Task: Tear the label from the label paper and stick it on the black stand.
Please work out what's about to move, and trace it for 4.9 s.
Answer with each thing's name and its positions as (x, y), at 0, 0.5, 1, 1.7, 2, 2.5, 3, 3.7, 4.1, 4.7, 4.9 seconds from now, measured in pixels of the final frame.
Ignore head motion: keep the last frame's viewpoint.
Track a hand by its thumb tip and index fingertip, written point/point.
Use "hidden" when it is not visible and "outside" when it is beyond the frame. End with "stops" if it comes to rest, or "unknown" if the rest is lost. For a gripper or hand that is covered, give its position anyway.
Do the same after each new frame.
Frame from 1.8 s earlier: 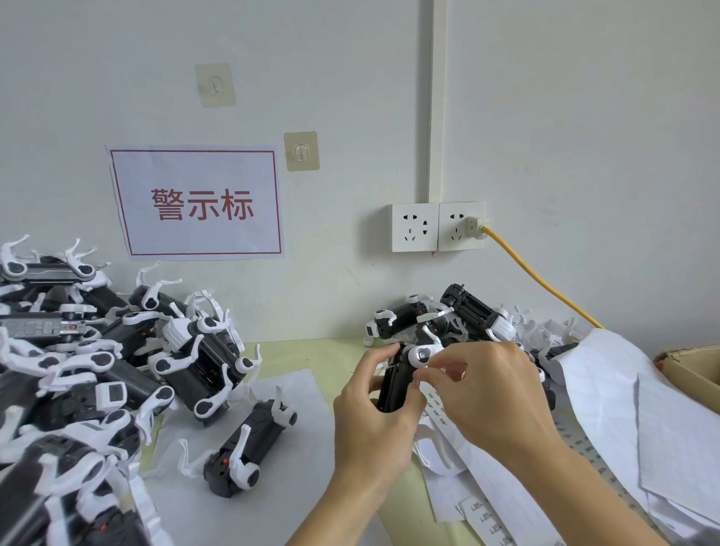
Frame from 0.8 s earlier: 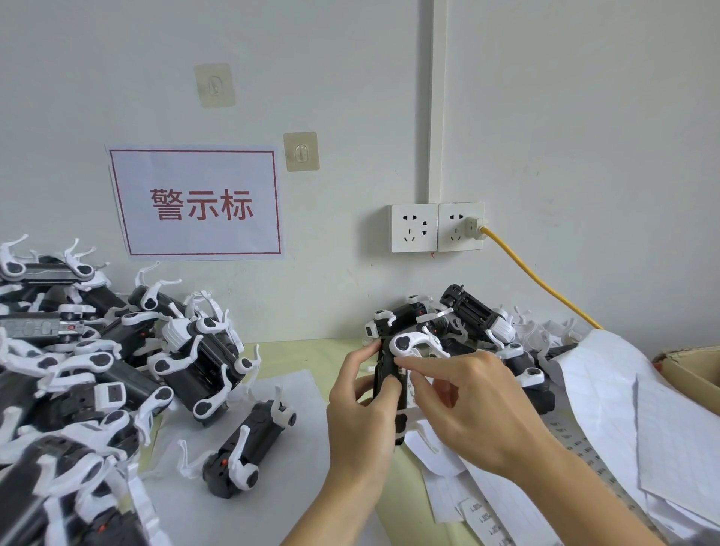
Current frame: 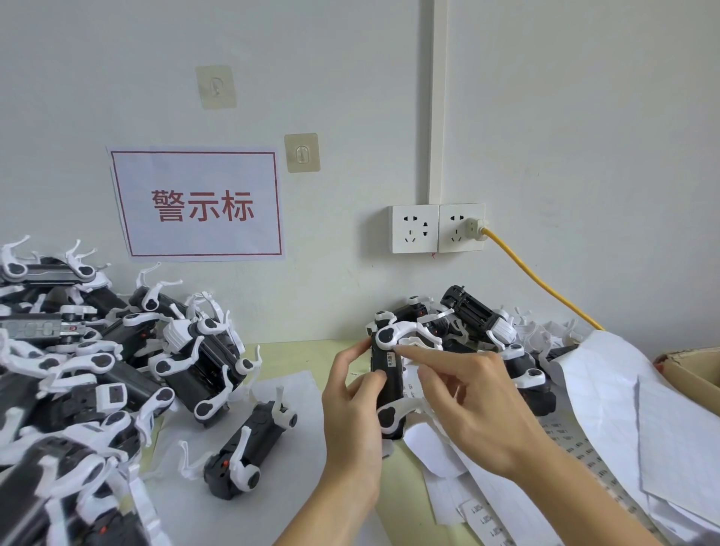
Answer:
black stand with white clips: (387, 378) (376, 381) (379, 386) (380, 381) (380, 378) (379, 379) (379, 377) (375, 379) (387, 384) (417, 377) (428, 360)
small printed label: (390, 359) (377, 357) (385, 361) (388, 359) (389, 359) (387, 358) (387, 358) (379, 357) (397, 359) (425, 361) (439, 346)
left hand: (379, 374)/(382, 339) (367, 371)/(369, 339) (371, 373)/(373, 340) (381, 369)/(380, 334) (376, 369)/(376, 331) (375, 367)/(375, 330) (378, 368)/(374, 330) (367, 366)/(362, 335) (395, 359)/(381, 346) (415, 370)/(409, 356) (434, 382)/(412, 363)
right hand: (424, 364)/(389, 348) (414, 376)/(383, 378) (421, 395)/(372, 364) (426, 396)/(373, 375) (428, 390)/(379, 351) (429, 397)/(379, 369) (430, 392)/(382, 367) (433, 383)/(385, 370) (433, 350)/(420, 308) (443, 329)/(421, 334) (464, 316)/(440, 322)

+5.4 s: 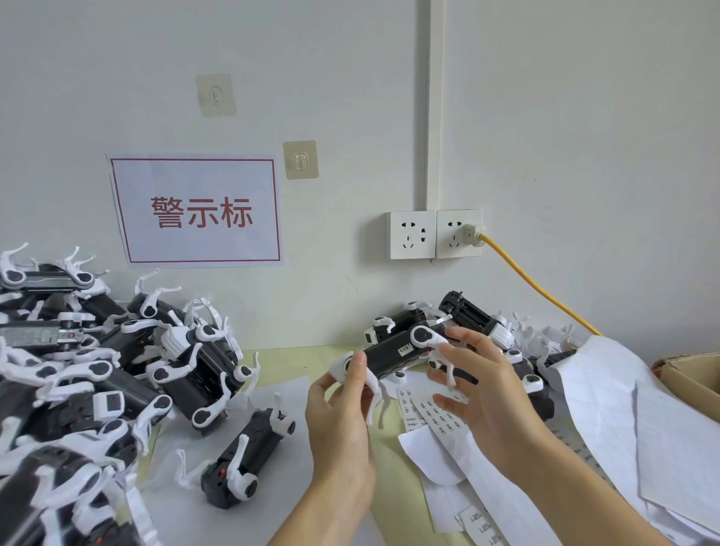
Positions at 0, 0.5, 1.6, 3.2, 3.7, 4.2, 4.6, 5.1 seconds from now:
black stand with white clips: (393, 355) (390, 356) (414, 358) (487, 397) outside hidden hidden hidden
black stand with white clips: (248, 454) (248, 454) (248, 454) hidden hidden (250, 448) (315, 391) (393, 357)
small printed label: (405, 350) (404, 355) (434, 360) hidden hidden hidden hidden hidden
left hand: (362, 352)/(361, 373) (351, 345)/(355, 367) (356, 360)/(358, 350) unknown
right hand: (435, 351)/(437, 333) (422, 357)/(421, 332) (462, 346)/(433, 338) (507, 365)/(497, 381) (620, 321)/(592, 320) (494, 348)/(473, 338) (434, 380)/(412, 371) (405, 369)/(402, 353)

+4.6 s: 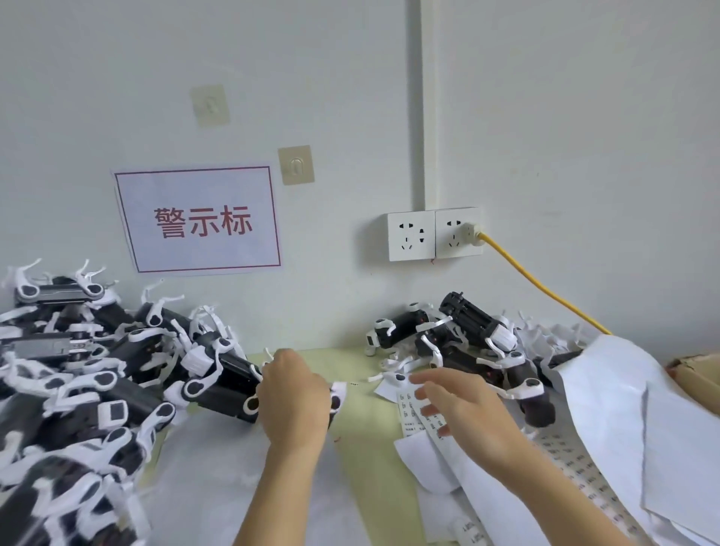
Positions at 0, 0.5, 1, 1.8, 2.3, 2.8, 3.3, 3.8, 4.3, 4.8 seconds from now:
black stand with white clips: (306, 400) (379, 367) (363, 392) (335, 391) (337, 398) stops
strip of label paper: (479, 477) (479, 477) (479, 477) (482, 480) (484, 481) (487, 480) (483, 454) (440, 400) (441, 396) (446, 406)
left hand: (292, 379)/(300, 375) (336, 368)/(344, 355) (332, 361)/(332, 385) (334, 363)/(299, 356) (439, 385)/(438, 374) (445, 403)/(447, 388) (433, 396)/(435, 375) (423, 363)/(433, 356) (424, 362)/(420, 351) (423, 367)/(433, 370)
right hand: (427, 386)/(405, 378) (395, 377)/(393, 360) (397, 385)/(396, 357) (440, 442)/(479, 420) (436, 451)/(477, 425) (437, 449)/(476, 426) (446, 426)/(453, 392) (449, 354)/(444, 364) (442, 367)/(425, 362) (432, 368)/(424, 373)

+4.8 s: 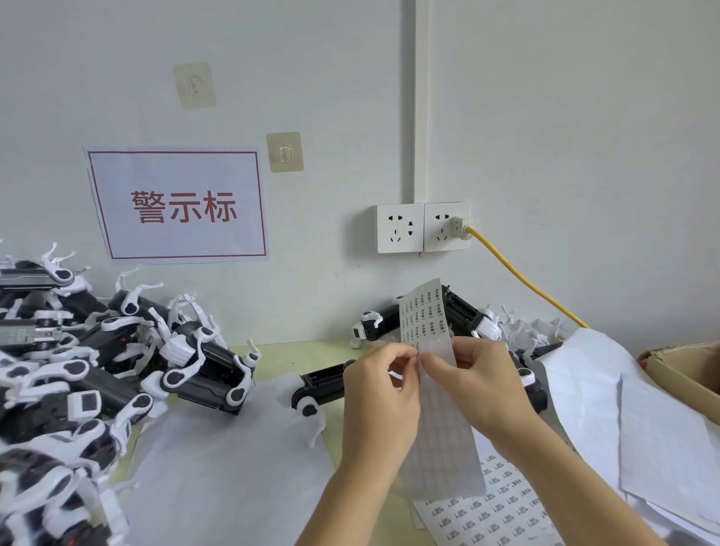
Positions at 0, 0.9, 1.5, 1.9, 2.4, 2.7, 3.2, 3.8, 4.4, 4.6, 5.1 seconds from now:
strip of label paper: (436, 394) (438, 404) (443, 407) (446, 405) (446, 408) (453, 411) (479, 447) (481, 482) stops
small printed label: hidden hidden hidden hidden (416, 361) (417, 363) (395, 354) (384, 353) (402, 350) (408, 353) (413, 367)
left hand: (414, 356)/(424, 358) (407, 359)/(420, 367) (406, 362)/(420, 370) (415, 359)/(420, 365) (411, 359)/(420, 369) (411, 362)/(414, 374) (392, 355)/(397, 371) (381, 362)/(391, 365) (390, 352)/(408, 348) (354, 349)/(369, 337) (315, 403)/(333, 361)
right hand: (423, 356)/(414, 362) (425, 364)/(417, 382) (423, 366)/(415, 380) (429, 362)/(416, 375) (431, 365)/(417, 372) (439, 372)/(421, 380) (482, 370)/(480, 371) (407, 381)/(368, 358) (415, 377)/(385, 364) (423, 370)/(409, 358) (415, 372)/(414, 369)

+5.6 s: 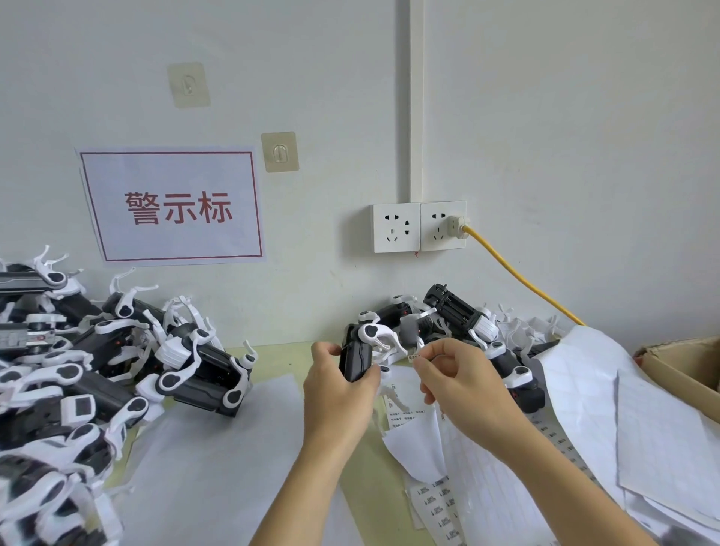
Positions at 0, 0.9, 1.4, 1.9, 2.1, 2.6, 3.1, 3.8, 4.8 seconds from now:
black stand with white clips: (357, 358) (384, 369) (389, 371) (392, 371) (391, 371) (391, 370) (389, 370) (391, 372) (383, 381)
small printed label: (411, 358) (405, 362) (404, 371) (404, 372) (405, 371) hidden hidden hidden hidden
left hand: (374, 363)/(348, 351) (399, 378)/(388, 322) (403, 380)/(394, 322) (411, 377)/(399, 321) (414, 378)/(403, 319) (408, 369)/(402, 321) (416, 366)/(414, 329) (416, 381)/(422, 334) (403, 360)/(403, 334)
right hand: (416, 358)/(415, 366) (410, 360)/(409, 369) (410, 366)/(412, 377) (412, 364)/(410, 378) (413, 361)/(408, 372) (408, 362)/(405, 368) (405, 363)/(401, 366) (407, 361)/(414, 366) (414, 349)/(409, 330)

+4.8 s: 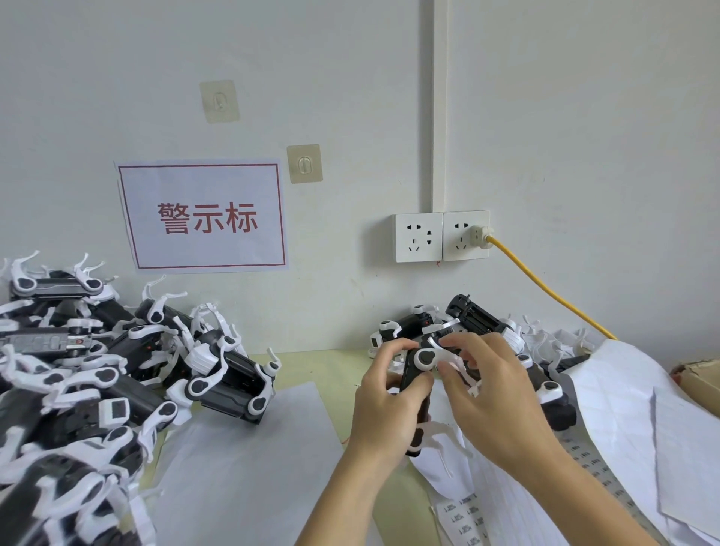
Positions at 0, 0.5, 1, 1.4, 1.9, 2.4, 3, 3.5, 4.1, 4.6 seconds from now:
black stand with white clips: (414, 394) (420, 395) (423, 396) (430, 385) (451, 363) (440, 344) (425, 363) (529, 366) hidden hidden
small printed label: hidden (430, 381) (443, 373) (454, 366) (467, 358) (459, 348) (432, 369) hidden hidden hidden
left hand: (428, 372)/(429, 345) (421, 374)/(437, 343) (444, 374)/(437, 342) (445, 383)/(447, 343) (421, 362)/(417, 342) (423, 344)/(392, 341) (381, 343)/(402, 349) (375, 377)/(403, 388) (352, 372)/(340, 344) (241, 413)/(285, 346)
right hand: (440, 361)/(434, 341) (430, 368)/(421, 345) (449, 365)/(421, 345) (443, 349)/(437, 324) (484, 324)/(470, 317) (480, 323)/(475, 319) (443, 367)/(435, 344) (569, 346)/(550, 364) (573, 325)/(544, 314) (510, 343)/(483, 330)

